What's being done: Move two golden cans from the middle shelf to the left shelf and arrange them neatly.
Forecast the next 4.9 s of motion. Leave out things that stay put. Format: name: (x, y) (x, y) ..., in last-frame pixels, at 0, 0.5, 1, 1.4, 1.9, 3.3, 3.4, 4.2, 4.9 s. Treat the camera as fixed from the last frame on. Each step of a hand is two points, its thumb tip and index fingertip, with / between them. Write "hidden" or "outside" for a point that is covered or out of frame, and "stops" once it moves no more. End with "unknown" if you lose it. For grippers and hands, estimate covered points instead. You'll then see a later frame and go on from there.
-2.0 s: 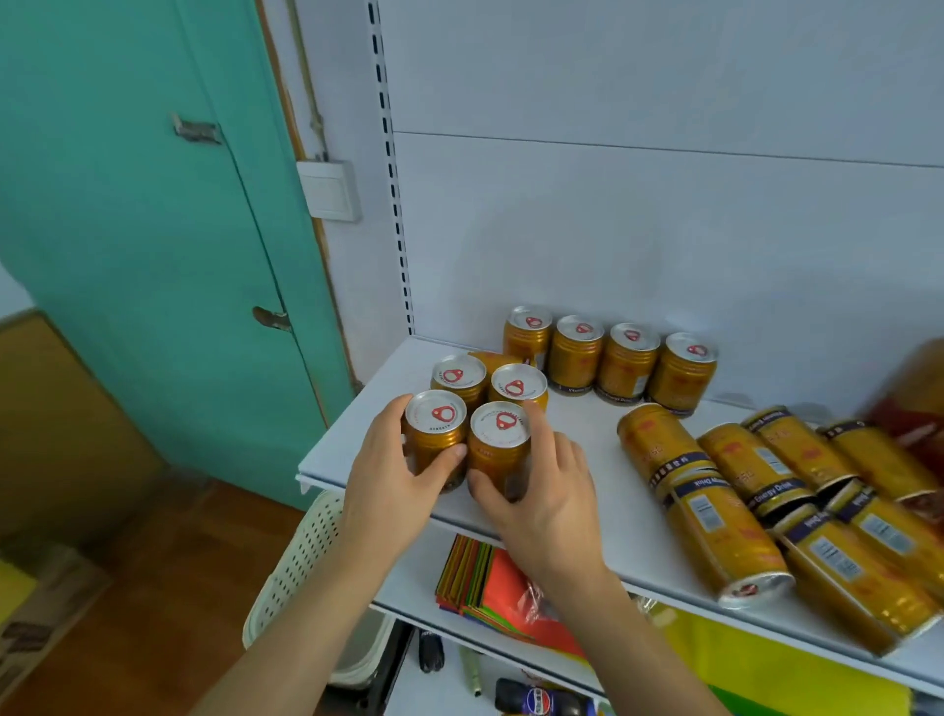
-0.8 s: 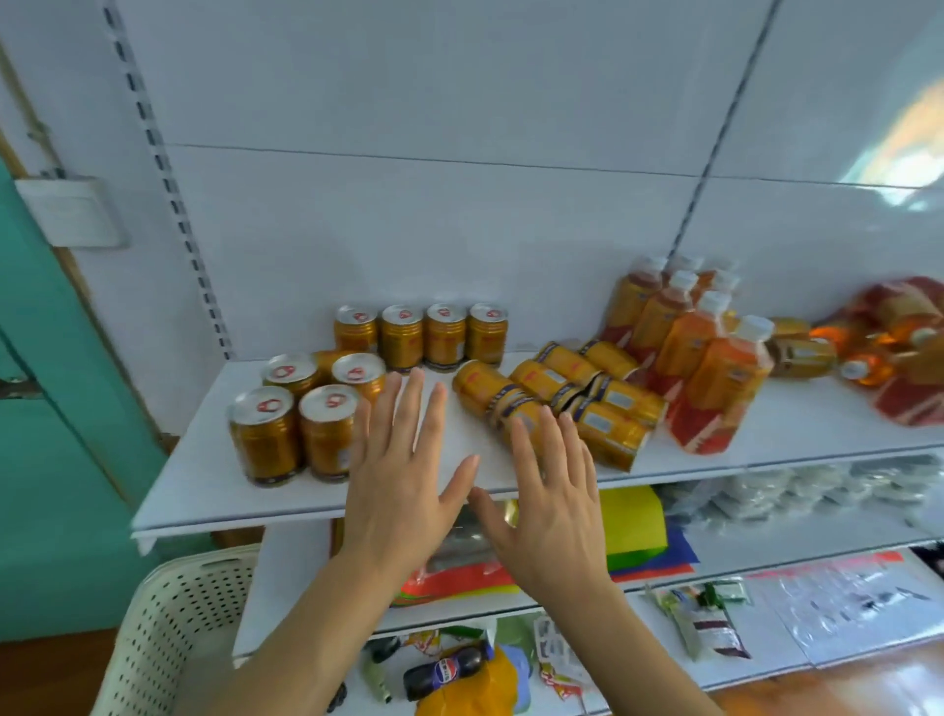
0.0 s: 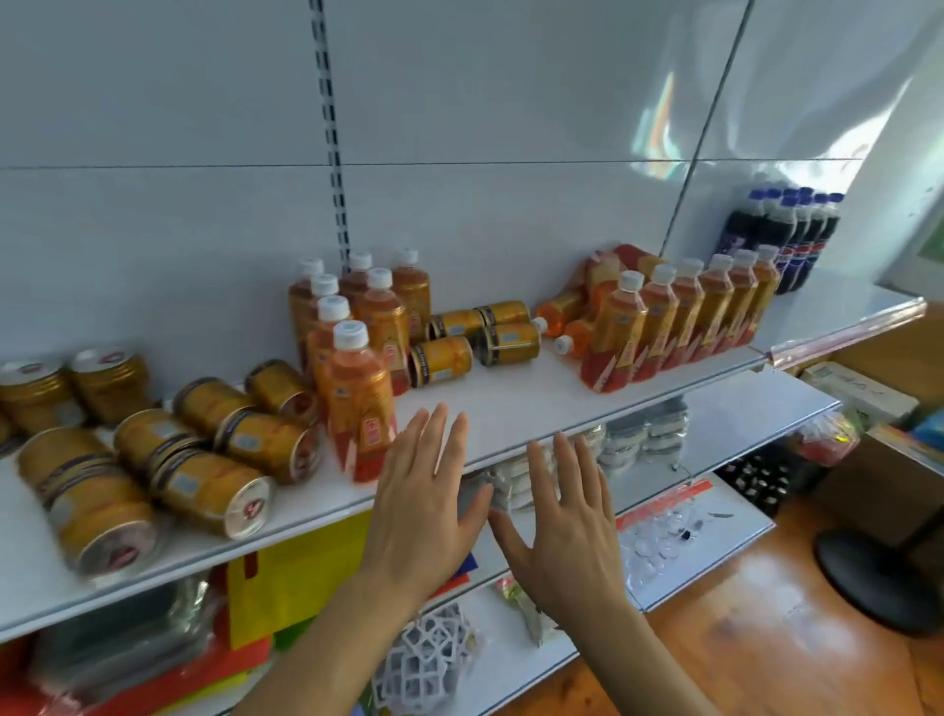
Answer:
golden can: (440, 360) (440, 360) (446, 363) (447, 368) (452, 370) (262, 608) (148, 673) outside outside
golden can: (507, 344) (507, 344) (507, 344) (504, 346) (514, 355) (354, 537) (267, 581) outside outside
left hand: (487, 485)/(460, 418) (493, 387)/(466, 337) (463, 385)/(451, 344) (464, 370)/(420, 345) (467, 378)/(419, 347) (307, 584)/(206, 580) (203, 640)/(84, 641) outside outside
right hand: (496, 506)/(537, 446) (518, 415)/(548, 368) (519, 378)/(531, 332) (520, 367)/(516, 317) (500, 367)/(518, 320) (331, 585)/(343, 476) (236, 639)/(264, 506) outside outside

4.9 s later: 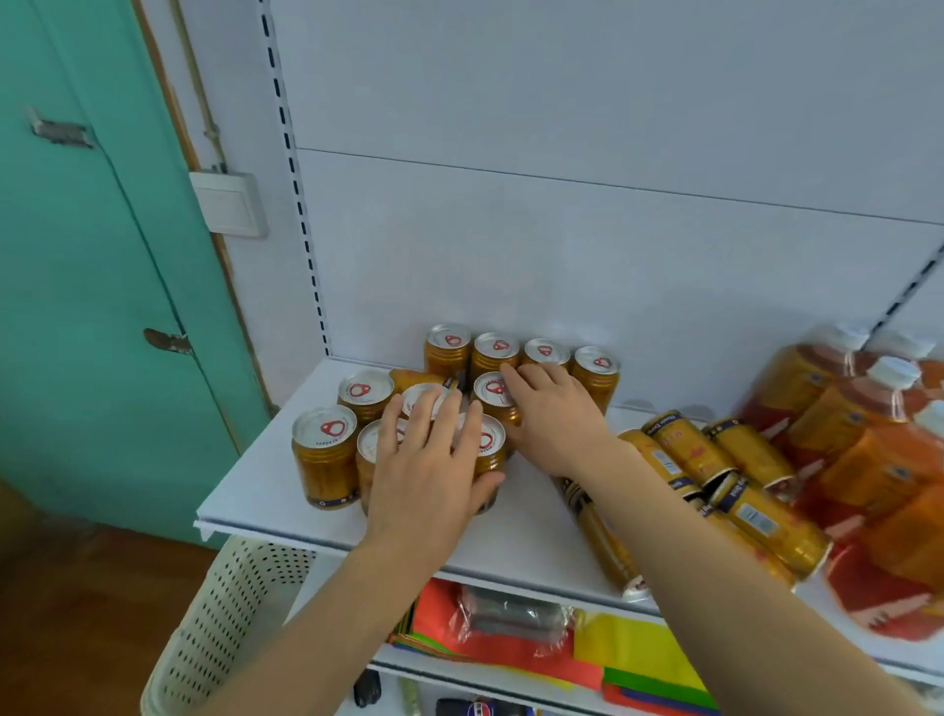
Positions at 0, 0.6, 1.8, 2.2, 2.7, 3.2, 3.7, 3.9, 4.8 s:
left hand: (492, 475)/(465, 413) (616, 512)/(579, 435) outside outside outside outside/(927, 445) outside/(928, 460) outside/(937, 464) outside
right hand: (495, 419)/(506, 360) (632, 528)/(664, 462) outside outside outside outside outside outside outside

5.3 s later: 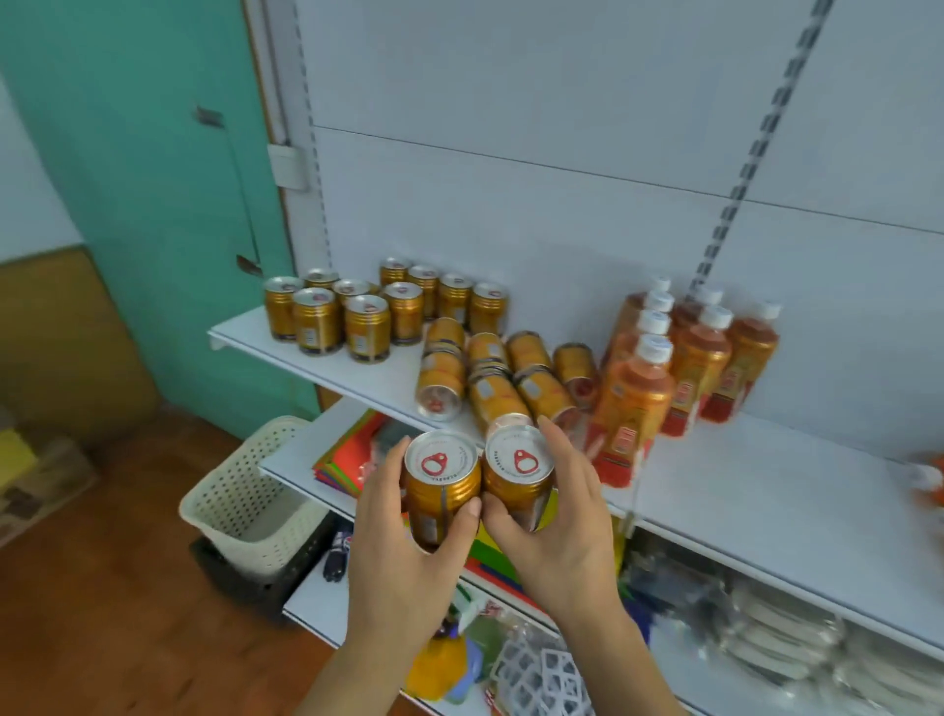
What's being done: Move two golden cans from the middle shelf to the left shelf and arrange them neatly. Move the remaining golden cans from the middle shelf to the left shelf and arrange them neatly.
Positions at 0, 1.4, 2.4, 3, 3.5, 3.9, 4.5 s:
golden can: (441, 486) (338, 333) (330, 319) stops
golden can: (518, 475) (396, 337) (376, 312) stops
left hand: (479, 506)/(412, 440) (353, 357)/(330, 319) (362, 274)/(372, 266) (364, 301)/(382, 296) (371, 288)/(394, 255) (376, 270)/(392, 244) (419, 349)/(443, 325)
right hand: (486, 505)/(538, 423) (387, 355)/(432, 315) (377, 273)/(396, 247) (383, 270)/(408, 250) (389, 272)/(418, 252) (392, 283)/(426, 263) (437, 349)/(484, 334)

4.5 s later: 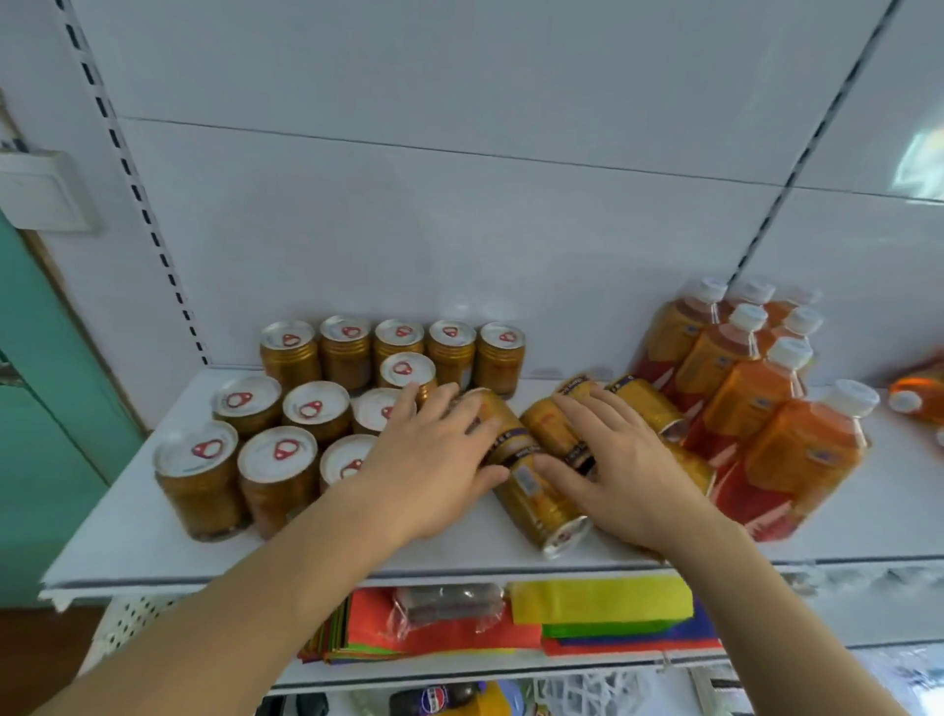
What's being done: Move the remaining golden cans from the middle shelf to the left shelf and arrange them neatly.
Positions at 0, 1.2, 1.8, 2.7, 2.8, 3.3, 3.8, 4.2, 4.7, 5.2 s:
golden can: (540, 505) (519, 484) (529, 477) (526, 438) (525, 434) (536, 435) (541, 423) stops
golden can: (494, 422) (494, 422) (483, 395) (475, 376) stops
golden can: (555, 430) (555, 430) (555, 430) (555, 430) (555, 430) (560, 431) (553, 418) (571, 371) (594, 402) (500, 476)
golden can: (638, 510) (638, 510) (638, 510) (638, 510) (638, 510) (638, 510) (638, 510) (638, 510) (623, 509) (590, 505)
left hand: (506, 466)/(502, 412) (520, 503)/(521, 413) (540, 487)/(510, 422) (536, 443)/(483, 411) (529, 442)/(482, 399) (539, 459)/(522, 399) (544, 408)/(524, 372) (587, 356)/(535, 310) (624, 413)/(570, 332) (527, 492)/(470, 405)
right hand: (538, 460)/(556, 405) (504, 459)/(517, 431) (470, 398)/(470, 363) (523, 375)/(507, 353) (545, 383)/(532, 356) (547, 456)/(576, 434) (539, 426)/(551, 386) (565, 415)/(588, 350) (626, 573)/(612, 479) (568, 519)/(578, 427)

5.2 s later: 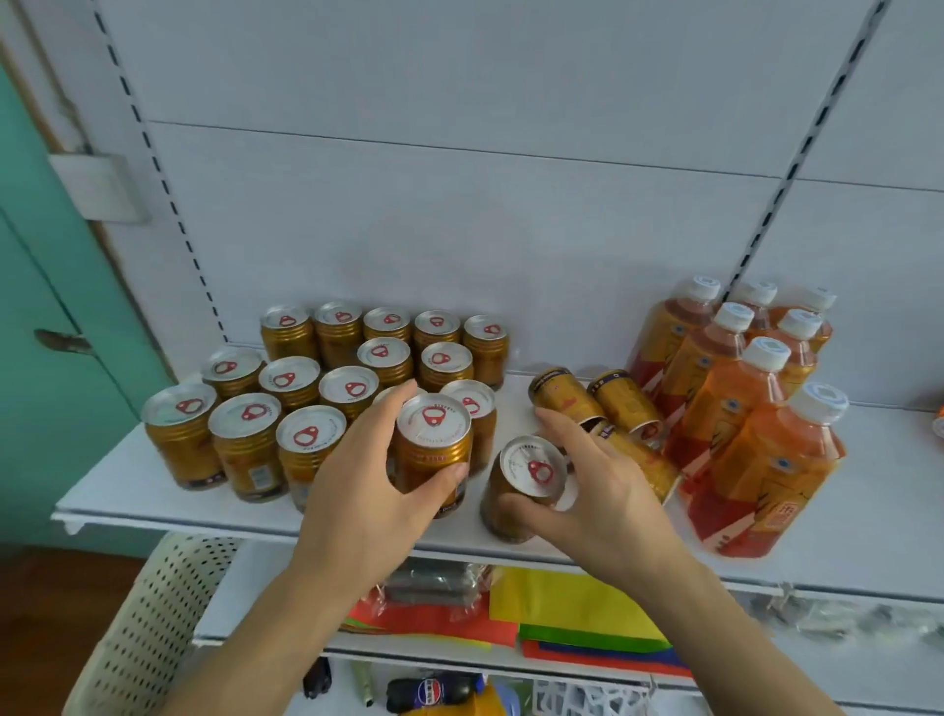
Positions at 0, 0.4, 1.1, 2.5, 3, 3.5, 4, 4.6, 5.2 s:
golden can: (432, 450) (409, 477) (390, 460) stops
golden can: (522, 489) (474, 481) (448, 466) stops
golden can: (639, 461) (639, 461) (639, 461) (561, 463) (535, 452) stops
golden can: (566, 399) (566, 399) (566, 399) (566, 396) (558, 388) (545, 385) stops
golden can: (627, 406) (627, 406) (627, 406) hidden hidden (606, 393) (606, 394) (586, 379) (586, 379)
left hand: (460, 470)/(413, 382) (432, 509)/(393, 431) (441, 465)/(408, 398) (581, 476)/(557, 399) (549, 464)/(525, 397) (562, 464)/(539, 393) (559, 463)/(540, 393) (566, 446)/(537, 373) (300, 354)/(291, 322)
right hand: (505, 503)/(534, 416) (451, 507)/(505, 429) (500, 470)/(557, 397) (566, 427)/(578, 393) (544, 391)/(564, 352) (590, 421)/(630, 372) (585, 407)/(625, 352) (577, 351)/(599, 318) (353, 337)/(385, 298)

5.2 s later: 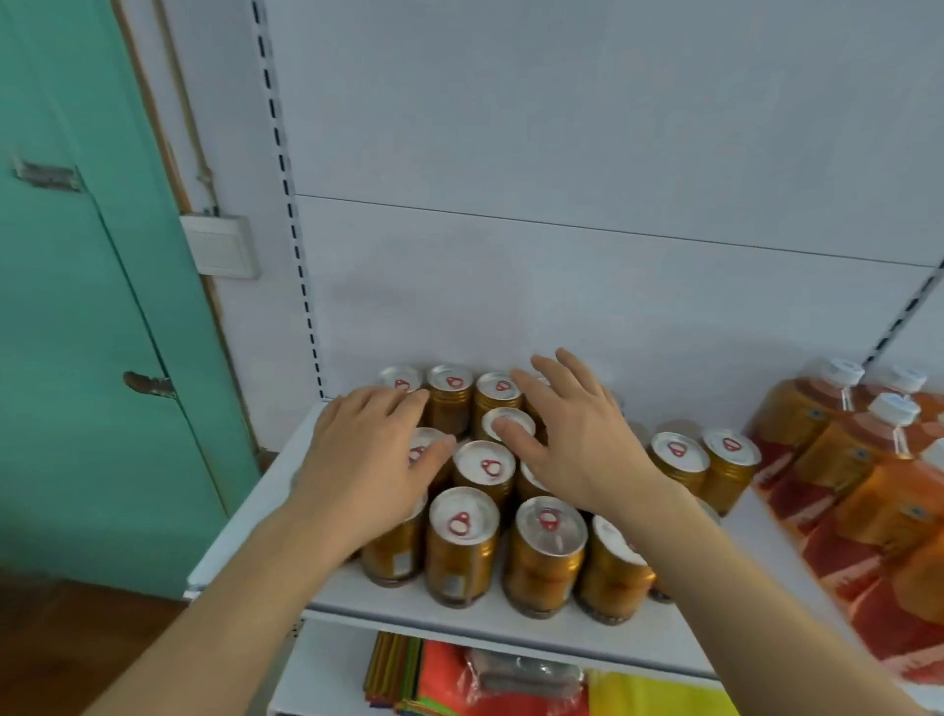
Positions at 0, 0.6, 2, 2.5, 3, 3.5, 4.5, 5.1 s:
golden can: (321, 509) (321, 509) (321, 509) (321, 509) (321, 509) (321, 509) (321, 509) (300, 508)
golden can: (394, 546) (394, 546) (394, 546) (394, 546) (394, 546) (394, 546) (394, 546) (368, 519)
golden can: (359, 445) (359, 445) (359, 445) (359, 445) (368, 445) (301, 426) hidden (280, 404)
golden can: (428, 453) (428, 453) (428, 453) (428, 453) (421, 457) (351, 428) (354, 421) (354, 421)
golden can: (400, 384) (404, 399) (326, 384) (318, 378) (295, 360) stops
golden can: (448, 397) (440, 397) (343, 381) (337, 367) stops
left hand: (450, 434)/(423, 393) (417, 400)/(404, 386) (336, 382)/(341, 371) (341, 378)/(347, 348) (389, 446)/(389, 425) (325, 417)/(326, 389) (336, 402)/(334, 356) (314, 509)/(334, 443)
right hand: (500, 417)/(515, 371) (442, 397)/(446, 369) (368, 391)/(388, 381) (376, 381)/(392, 364) (394, 460)/(416, 437) (332, 413)/(383, 435) (360, 414)/(399, 408) (353, 535)/(381, 502)

